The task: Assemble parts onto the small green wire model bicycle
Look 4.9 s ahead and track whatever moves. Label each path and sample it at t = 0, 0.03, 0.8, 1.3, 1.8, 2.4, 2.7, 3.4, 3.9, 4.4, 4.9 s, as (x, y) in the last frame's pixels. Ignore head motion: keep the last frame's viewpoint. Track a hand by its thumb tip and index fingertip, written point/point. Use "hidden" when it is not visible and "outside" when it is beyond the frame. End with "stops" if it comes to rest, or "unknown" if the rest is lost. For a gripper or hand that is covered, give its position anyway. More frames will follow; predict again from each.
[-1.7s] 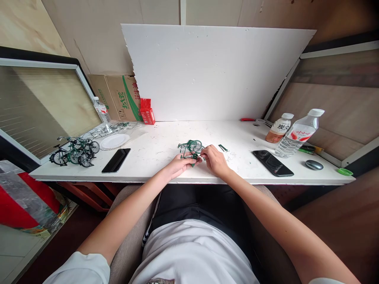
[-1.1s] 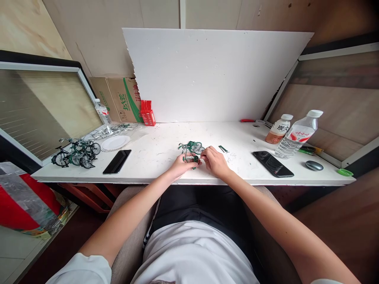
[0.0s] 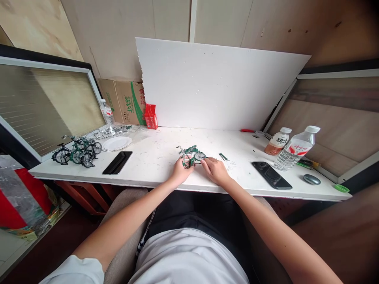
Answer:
small black screwdriver: (201, 161) (201, 161) (177, 180) (153, 198) (178, 177) (199, 160) (199, 160) (198, 162) stops
right hand: (202, 162)/(205, 168) (202, 162)/(205, 168) (196, 168)/(195, 171) (165, 205)/(156, 198) (194, 168)/(187, 164) (202, 161)/(198, 160) (202, 161)/(197, 160) (200, 165)/(196, 163) (198, 165)/(203, 171) (198, 164)/(200, 165) (197, 165)/(201, 168)

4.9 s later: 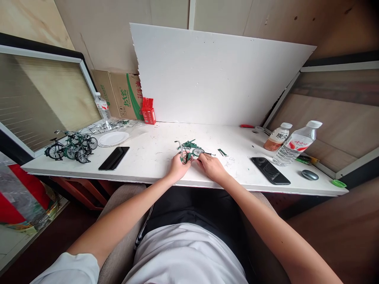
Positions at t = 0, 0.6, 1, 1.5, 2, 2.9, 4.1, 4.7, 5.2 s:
small black screwdriver: (197, 159) (198, 159) (196, 157) (197, 158) (197, 157) (197, 159) (220, 153) hidden hidden
right hand: (196, 160)/(200, 163) (197, 161)/(198, 162) (195, 157)/(199, 161) (197, 160)/(198, 161) (195, 157)/(198, 161) (195, 161)/(198, 162) (216, 151)/(217, 154) stops

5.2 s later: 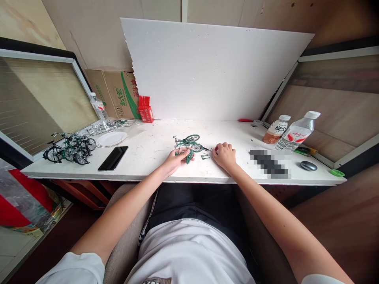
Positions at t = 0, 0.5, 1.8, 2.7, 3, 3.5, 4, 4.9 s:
small green model bicycle: (187, 147) (186, 147) (171, 143) (173, 142) (173, 142) (184, 146) (185, 149) (174, 142)
left hand: (191, 150)/(192, 150) (191, 150)/(191, 151) (179, 142)/(177, 145) (180, 143)/(178, 147) (180, 144)/(178, 148) (188, 147)/(187, 151) (191, 151)/(189, 153) (182, 144)/(181, 148)
right hand: (214, 149)/(216, 151) (214, 149)/(217, 151) (214, 150)/(214, 150) (193, 151)/(189, 152) (193, 150)/(191, 152) (192, 153)/(190, 154) (191, 155)/(190, 158) (189, 160)/(187, 156)

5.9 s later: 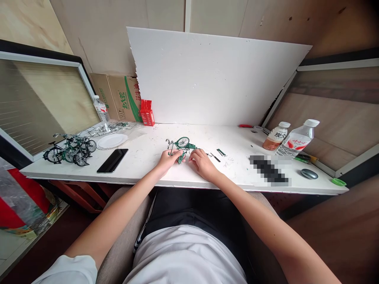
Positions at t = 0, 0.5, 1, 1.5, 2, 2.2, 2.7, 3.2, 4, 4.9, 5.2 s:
small green model bicycle: (178, 148) (187, 154) (185, 155) (186, 154) (185, 154) (186, 154) (186, 155) (187, 155) (181, 151) stops
small black screwdriver: (216, 158) (216, 158) (216, 158) (216, 158) (216, 158) (216, 158) (213, 155) (215, 155) (197, 155) stops
left hand: (185, 150)/(183, 154) (193, 157)/(190, 161) (191, 156)/(189, 160) (190, 157)/(190, 160) (190, 156)/(189, 159) (190, 156)/(190, 159) (191, 157)/(190, 163) (192, 157)/(190, 163) (187, 153)/(185, 158) stops
right hand: (192, 160)/(189, 162) (192, 155)/(190, 156) (192, 155)/(190, 157) (190, 155)/(189, 157) (192, 154)/(189, 157) (195, 151)/(189, 156) (212, 154)/(214, 156) (221, 156)/(221, 158) (200, 153)/(197, 154) (198, 156)/(193, 156) (198, 156)/(193, 157)

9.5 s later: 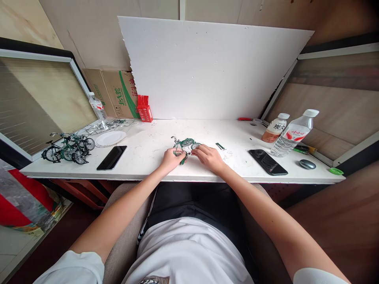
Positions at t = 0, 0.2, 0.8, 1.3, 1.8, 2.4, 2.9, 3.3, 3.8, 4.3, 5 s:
right hand: (195, 154)/(191, 153) (193, 155)/(194, 155) (192, 156)/(198, 158) (193, 156)/(195, 158) (191, 156)/(197, 159) (192, 156)/(197, 160) (193, 156)/(195, 157) (192, 156)/(196, 159) (191, 156)/(194, 157) (190, 155)/(195, 160) (191, 154)/(192, 156)

